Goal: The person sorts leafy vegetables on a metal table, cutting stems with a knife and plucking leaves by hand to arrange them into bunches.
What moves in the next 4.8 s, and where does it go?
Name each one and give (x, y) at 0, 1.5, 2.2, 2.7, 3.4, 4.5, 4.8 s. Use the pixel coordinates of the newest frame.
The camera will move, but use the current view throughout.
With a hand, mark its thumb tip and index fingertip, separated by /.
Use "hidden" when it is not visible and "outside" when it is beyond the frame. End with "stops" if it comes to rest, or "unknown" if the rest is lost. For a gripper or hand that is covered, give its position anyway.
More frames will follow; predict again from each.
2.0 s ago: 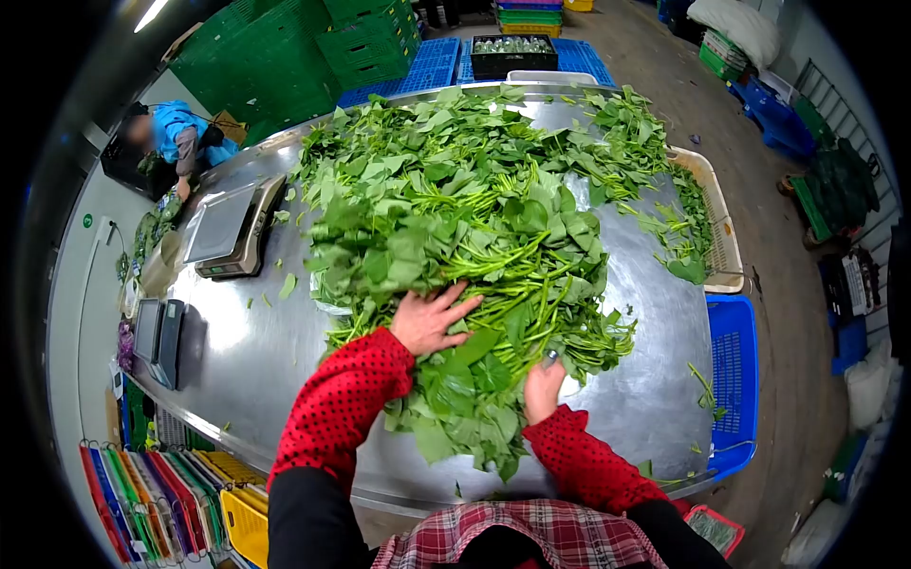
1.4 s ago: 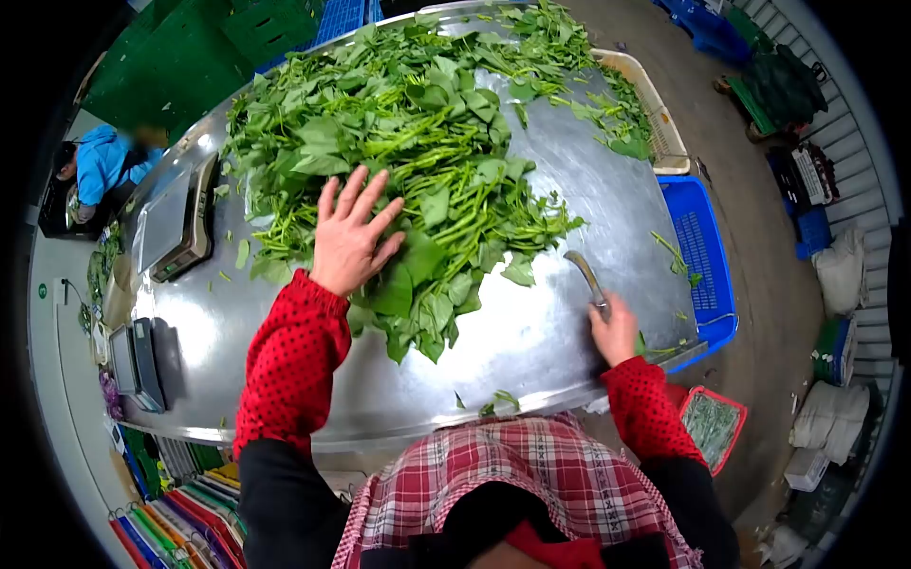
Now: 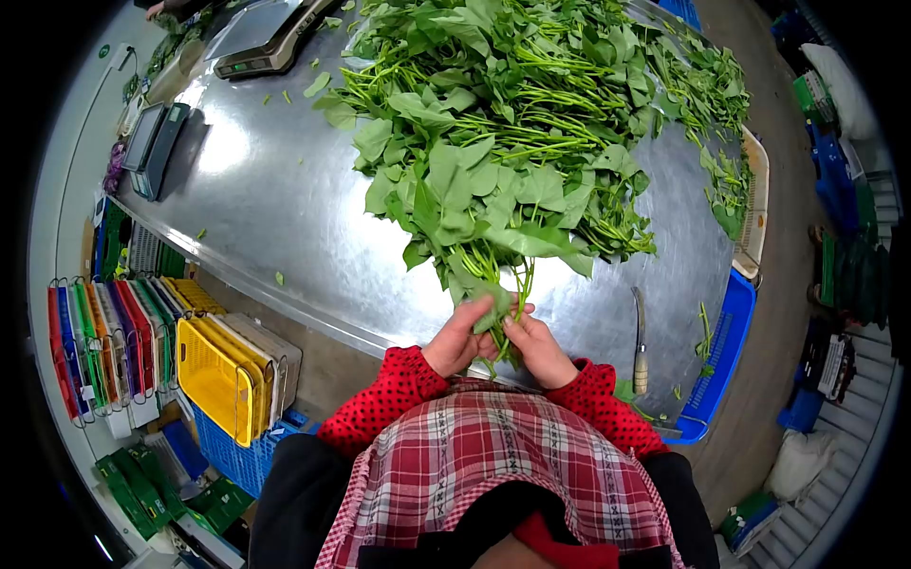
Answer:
bunch of leafy greens: (487, 284) (357, 276) (301, 273) (369, 307) (384, 302) (405, 278) (393, 283)
left hand: (487, 294)/(518, 300) (406, 307)/(407, 301) (340, 294)/(343, 293) (428, 340)/(434, 338) (443, 330)/(447, 329) (466, 304)/(484, 308) (464, 348)/(478, 278)
right hand: (505, 320)/(489, 327) (544, 228)/(545, 212) (513, 335)/(545, 280) (502, 352)/(524, 331) (505, 262)/(518, 257) (462, 338)/(480, 286) (467, 321)/(474, 286)

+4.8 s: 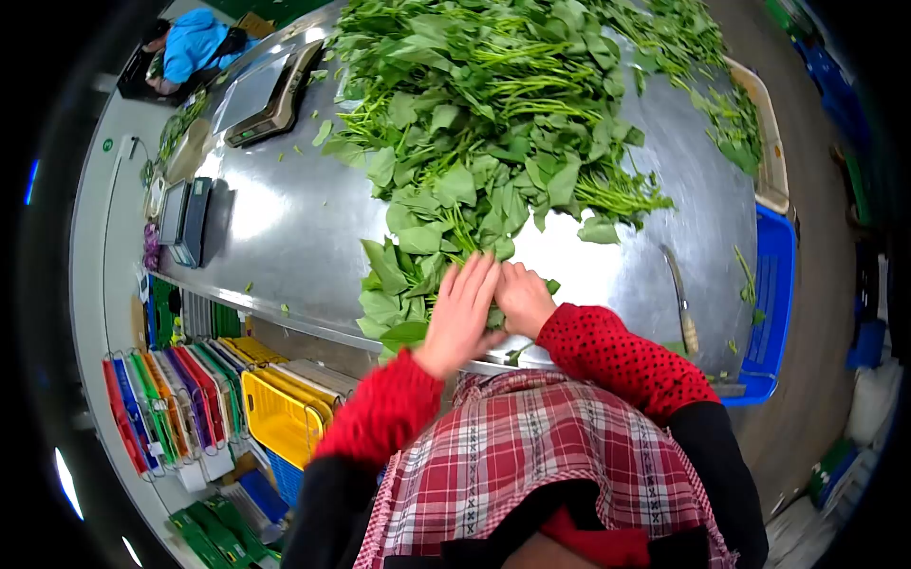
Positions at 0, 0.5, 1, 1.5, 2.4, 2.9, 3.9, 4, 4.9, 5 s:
curved knife with wooden handle: (682, 300) (682, 296) (638, 283) (603, 284) (604, 179) (538, 225) (606, 302) (604, 299) (597, 259) (578, 217)
bunch of leafy greens: (424, 289) (453, 259) (523, 292) (543, 324) (423, 309) (417, 328) (505, 332) (503, 324) (432, 289) (448, 313)
left hand: (501, 335)/(496, 264) (483, 287)/(498, 261) (526, 273)/(525, 279) (557, 318)/(557, 305) (385, 312)/(435, 253) (368, 330)/(414, 283) (529, 318)/(543, 268) (524, 318)/(533, 275) (449, 282)/(449, 236) (457, 302)/(466, 258)
right hand: (504, 313)/(502, 278) (678, 339)/(692, 329) (634, 311)/(663, 287) (610, 313)/(630, 300) (584, 198)/(603, 200) (517, 268)/(531, 269) (601, 309)/(608, 302) (596, 308)/(605, 302) (607, 280)/(615, 277) (579, 227)/(585, 218)

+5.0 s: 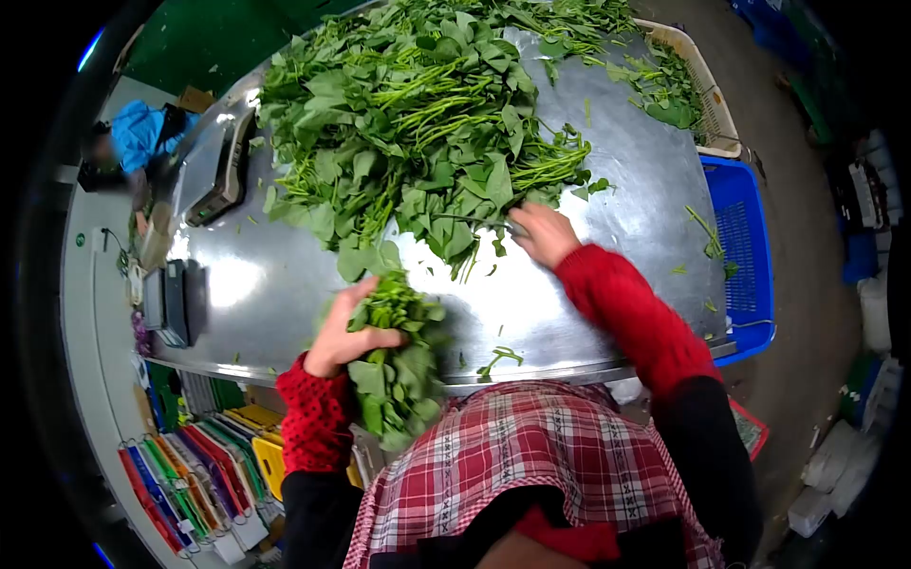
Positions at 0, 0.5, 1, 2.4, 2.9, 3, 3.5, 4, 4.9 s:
curved knife with wooden handle: (508, 225) (470, 238) (617, 263) stops
bunch of leafy greens: (394, 349) (402, 324) (505, 322) (484, 316) (475, 318) (477, 328) (450, 376) (443, 378) (445, 385)
left hand: (399, 336)/(401, 294) (414, 311)/(403, 269) (488, 264)/(531, 247) (475, 346)/(486, 335) (463, 346)/(473, 339) (456, 337)/(472, 333) (423, 415)/(441, 368) (418, 426)/(433, 374) (420, 431)/(436, 384)
right hand: (513, 235)/(517, 224) (459, 273)/(457, 252) (561, 268)/(563, 267) (498, 350)/(490, 337) (488, 347)/(480, 341) (484, 343)/(481, 330) (498, 406)/(480, 363) (580, 236)/(594, 220) (564, 262)/(557, 241)

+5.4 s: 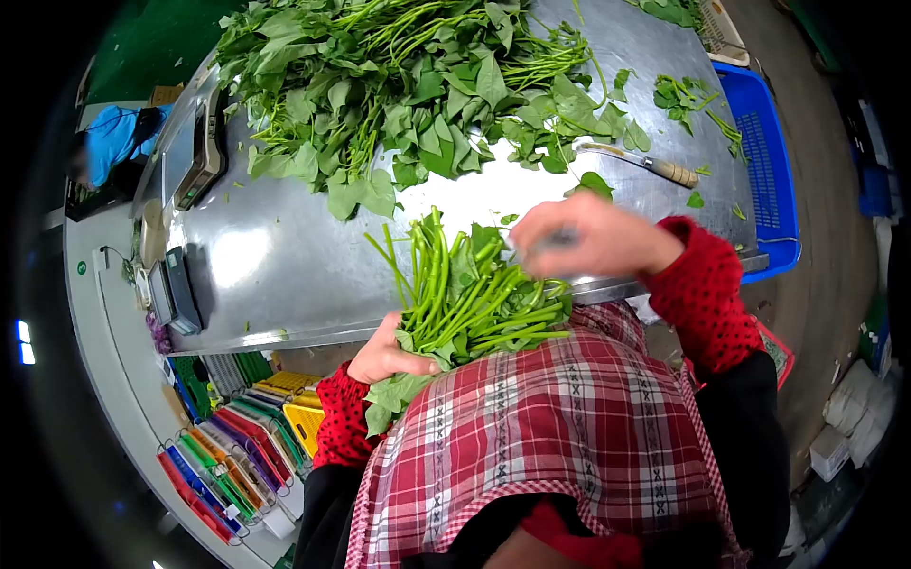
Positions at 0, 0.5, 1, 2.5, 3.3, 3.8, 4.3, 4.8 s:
sprig with broad leaves: hidden hidden hidden hidden hidden (511, 211) (543, 117) (543, 122)
left hand: (435, 367)/(447, 318) (444, 369)/(456, 313) (448, 372)/(462, 310) (439, 365)/(461, 308) (416, 354)/(437, 306) (418, 358)/(439, 311) unknown
right hand: (537, 238)/(540, 254) (496, 287)/(489, 271) (503, 281)/(508, 266) (492, 229)/(477, 215) (547, 188)/(527, 190) (586, 145)/(582, 137) (617, 139)/(633, 119) (547, 246)/(546, 237)

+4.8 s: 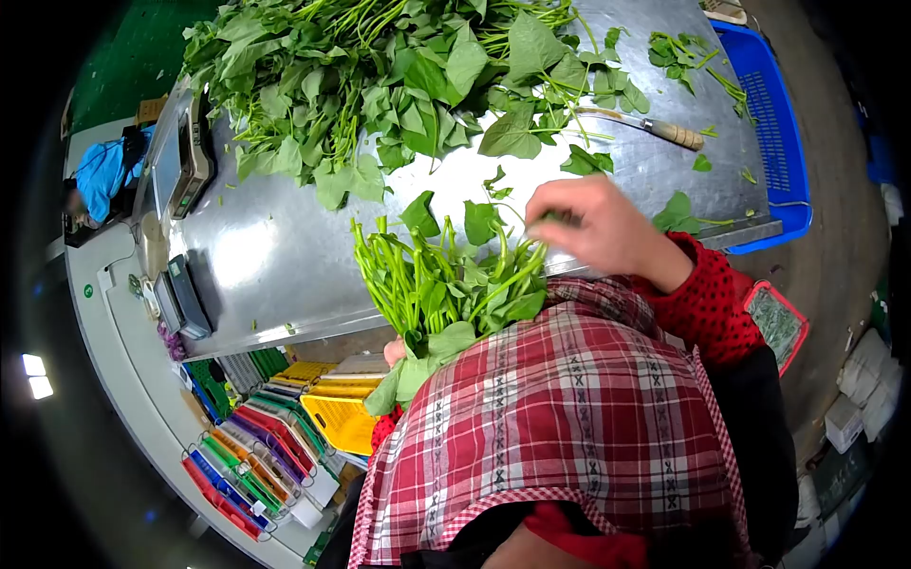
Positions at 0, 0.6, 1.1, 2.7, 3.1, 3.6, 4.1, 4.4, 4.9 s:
right hand: (539, 224)/(538, 214) (583, 148)/(588, 141) (538, 235)/(542, 226) (559, 155)/(550, 104) (516, 125)/(528, 148) (531, 246)/(530, 256) (524, 239)/(554, 250) (555, 266)/(506, 214) (585, 124)/(557, 110)

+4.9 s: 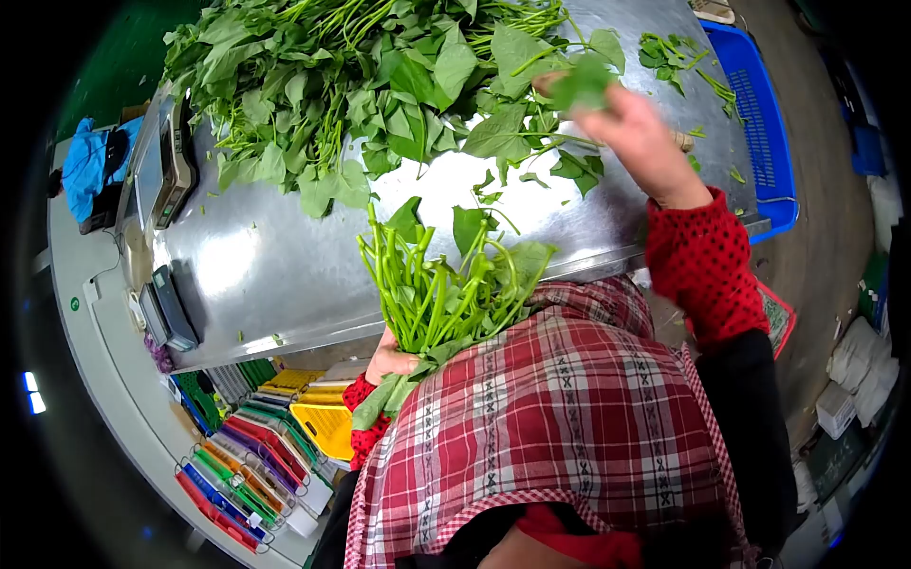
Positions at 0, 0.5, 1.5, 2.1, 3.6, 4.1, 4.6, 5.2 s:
bunch of leafy greens: (441, 299) (443, 298) (426, 299) (381, 295) (274, 364) (181, 316) (109, 212) (116, 210)
left hand: (414, 368)/(419, 294) (414, 367)/(418, 295) (414, 362)/(412, 290) (372, 317)/(352, 244) (231, 306)/(234, 307) (223, 325)/(213, 325) (234, 325)/(223, 326) (235, 317)/(224, 320)
right hand: (583, 131)/(553, 115) (514, 232)/(494, 228) (553, 292)/(536, 208) (385, 178)/(362, 159) (240, 297)/(243, 287) (154, 287)/(153, 275) (136, 225)/(123, 227) (224, 282)/(217, 273)

